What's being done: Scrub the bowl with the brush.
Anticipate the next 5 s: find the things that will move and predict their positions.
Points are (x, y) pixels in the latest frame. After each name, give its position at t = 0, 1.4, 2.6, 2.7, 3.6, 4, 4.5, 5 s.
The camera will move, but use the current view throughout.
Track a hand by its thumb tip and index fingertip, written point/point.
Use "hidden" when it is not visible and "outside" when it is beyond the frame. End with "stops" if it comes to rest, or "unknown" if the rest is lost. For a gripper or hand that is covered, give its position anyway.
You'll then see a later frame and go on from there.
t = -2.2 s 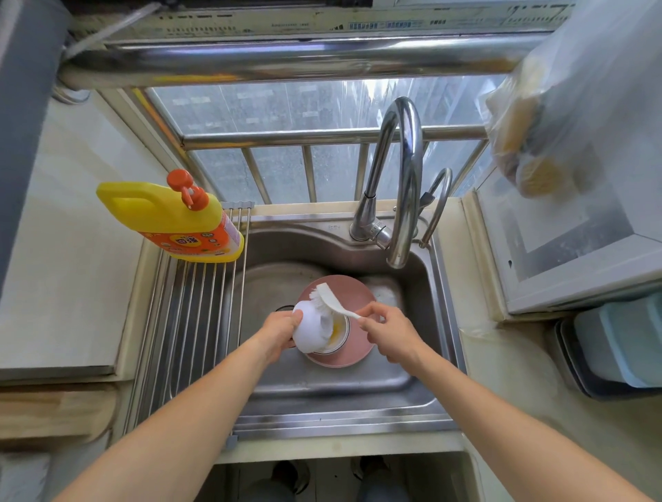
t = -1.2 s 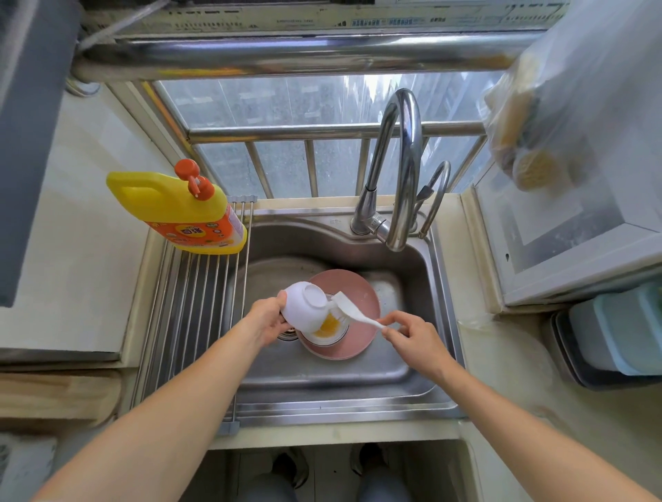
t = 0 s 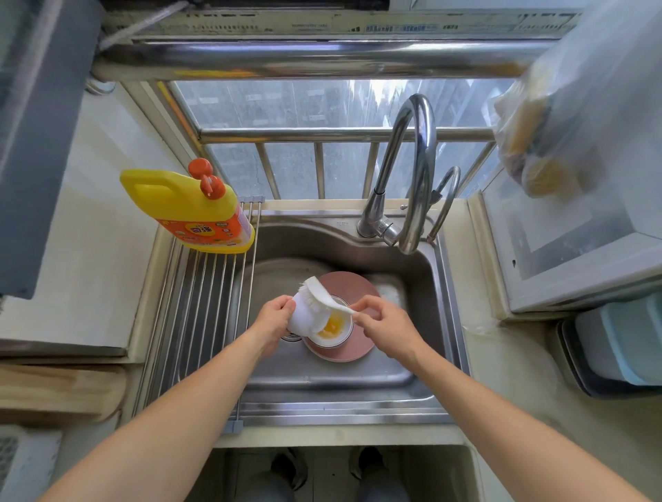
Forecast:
small white bowl: (307, 314) (303, 314) (309, 308) (310, 301) (305, 299) (306, 297) (305, 293) (301, 287)
white dish brush: (329, 300) (335, 294) (328, 288) (347, 287) (316, 280) (336, 279) (338, 280) (334, 270)
left hand: (293, 304)/(303, 309) (288, 302)/(298, 305) (294, 290)/(304, 296) (290, 288)/(300, 294) (286, 285)/(294, 286) (288, 285)/(293, 287) (287, 287)/(289, 287) (284, 282)/(286, 280)
right hand: (357, 313)/(351, 315) (356, 303)/(351, 307) (359, 303)/(354, 304) (367, 300)/(363, 301) (345, 295)/(341, 296) (357, 292)/(352, 291) (361, 295)/(355, 295) (357, 288)/(351, 286)

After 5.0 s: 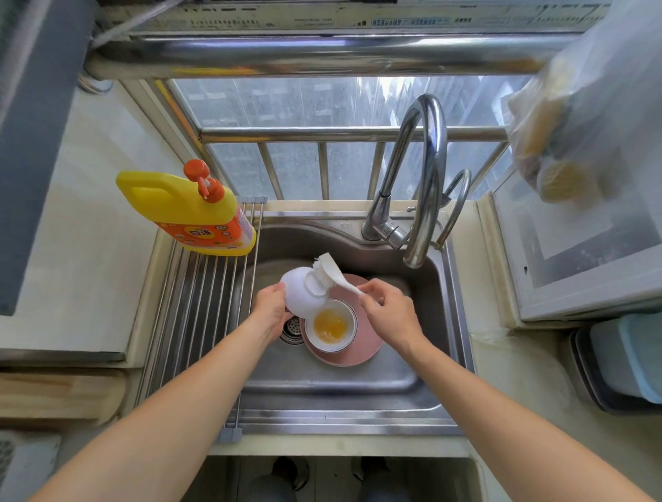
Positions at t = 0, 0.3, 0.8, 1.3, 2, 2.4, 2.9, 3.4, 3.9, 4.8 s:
small white bowl: (303, 291) (297, 287) (284, 277) (292, 272) stops
white dish brush: (337, 275) (328, 283) (336, 288) (340, 282) (353, 316) (352, 319) (342, 316) stops
left hand: (286, 286)/(289, 284) (287, 282)/(287, 278) (284, 291)/(293, 293) (285, 295)/(294, 289) (307, 309)/(316, 301) (320, 305)/(329, 296) (296, 312)/(303, 309) (298, 322)/(305, 317) (297, 332)/(301, 324) (318, 357)/(324, 356)
right hand: (361, 294)/(355, 292) (357, 299)/(353, 298) (360, 302)/(354, 300) (364, 299)/(358, 293) (383, 328)/(378, 324) (376, 329)/(370, 325) (365, 324)/(361, 323) stops

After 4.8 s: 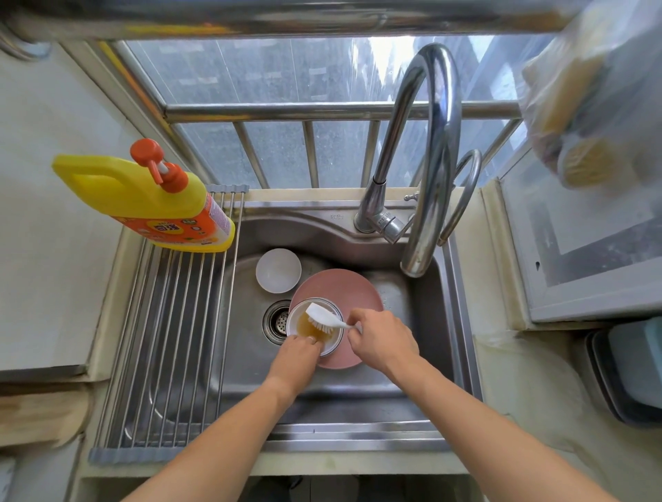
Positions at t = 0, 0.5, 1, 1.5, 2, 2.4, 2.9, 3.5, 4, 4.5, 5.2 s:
white dish brush: (328, 318) (328, 323) (327, 326) (327, 322) (322, 331) (315, 327) (310, 339) (308, 329) (320, 323) (330, 335) (333, 332)
left hand: (308, 360)/(314, 359) (295, 363)/(304, 362) (303, 339)/(284, 332) (284, 319)/(294, 312) (285, 333)/(290, 330) (295, 325)/(291, 328) (289, 326)/(289, 331) (284, 338)/(293, 338) (305, 326)/(295, 338) (286, 329)/(296, 317) (300, 327)/(301, 323)
right hand: (355, 325)/(348, 322) (359, 329)/(350, 331) (354, 332)/(346, 333) (354, 329)/(347, 329) (349, 344)/(348, 340) (329, 350)/(335, 350) (333, 351)/(334, 349) (315, 362)/(320, 355) (313, 345)/(318, 347) (352, 337)/(349, 345) (356, 340)/(352, 339)

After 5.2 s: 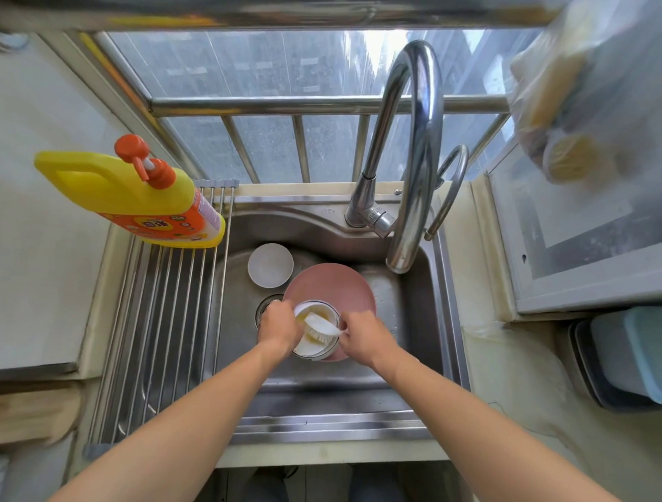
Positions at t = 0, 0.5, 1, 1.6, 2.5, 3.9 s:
white dish brush: (325, 326) (317, 321) (326, 300) (321, 282) (319, 273) (317, 285)
small white bowl with yellow residue: (314, 326) (314, 310) (314, 302) (314, 285) (311, 275) (306, 288)
left hand: (292, 321)/(293, 318) (296, 306)/(308, 297) (295, 306)/(306, 284) (299, 302)/(303, 271) (301, 294)/(303, 258) (290, 306)/(299, 265)
right hand: (348, 333)/(344, 333) (343, 331)/(337, 333) (350, 312)/(347, 316) (347, 297)/(334, 287) (339, 290)/(336, 284) (340, 301)/(329, 290)

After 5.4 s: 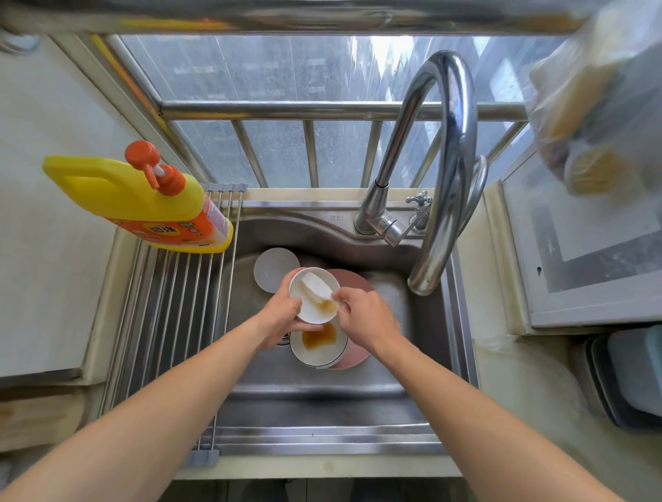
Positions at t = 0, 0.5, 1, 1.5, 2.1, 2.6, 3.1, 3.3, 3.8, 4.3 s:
white dish brush: (321, 289) (312, 303) (310, 305) (310, 302) (322, 296) (326, 310) (325, 313) (323, 315) (317, 322) (326, 331)
small white bowl with yellow residue: (314, 296) (312, 308) (312, 308) (315, 301) (306, 290) (314, 298) (312, 299) (312, 302) (306, 317) (316, 326)
left hand: (297, 313)/(309, 274) (293, 319)/(312, 284) (296, 318)/(310, 287) (299, 317)/(307, 281) (293, 306)/(300, 268) (304, 308)/(306, 272) (301, 310)/(306, 273) (298, 311)/(305, 278) (292, 301)/(308, 296) (310, 323)/(304, 310)
right hand: (342, 304)/(333, 296) (342, 315)/(328, 311) (341, 316)/(325, 316) (339, 314)/(326, 314) (353, 312)/(353, 310) (354, 315)/(358, 319) (354, 318)/(356, 320) (355, 315)/(361, 324) (350, 328)/(350, 333) (352, 332)/(353, 345)

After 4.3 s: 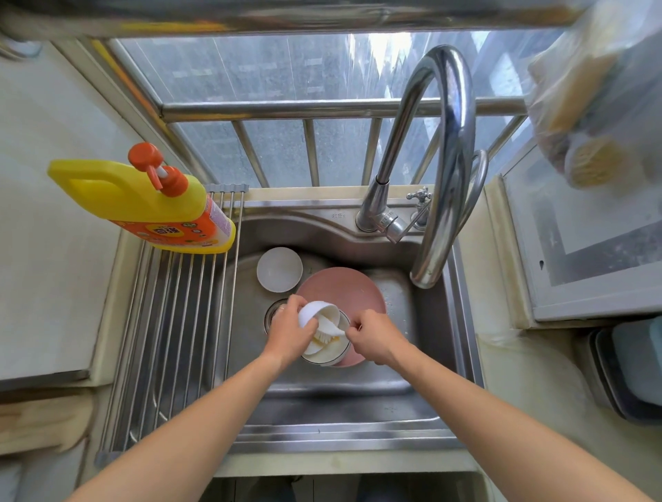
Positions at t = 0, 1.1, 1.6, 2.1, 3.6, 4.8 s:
white dish brush: (330, 328) (337, 329) (335, 336) (333, 334) (329, 345) (326, 343)
small white bowl with yellow residue: (320, 324) (323, 327) (324, 332) (324, 333) (323, 340) (318, 343)
left hand: (314, 321)/(308, 308) (312, 324)/(306, 311) (295, 317)/(307, 307) (293, 324)/(305, 315) (297, 326)/(307, 312) (290, 336)/(308, 317)
right hand: (356, 329)/(357, 342) (364, 330)/(367, 339) (363, 336)/(366, 344) (368, 340)/(359, 341) (360, 347)/(352, 347) (348, 345)/(345, 348)

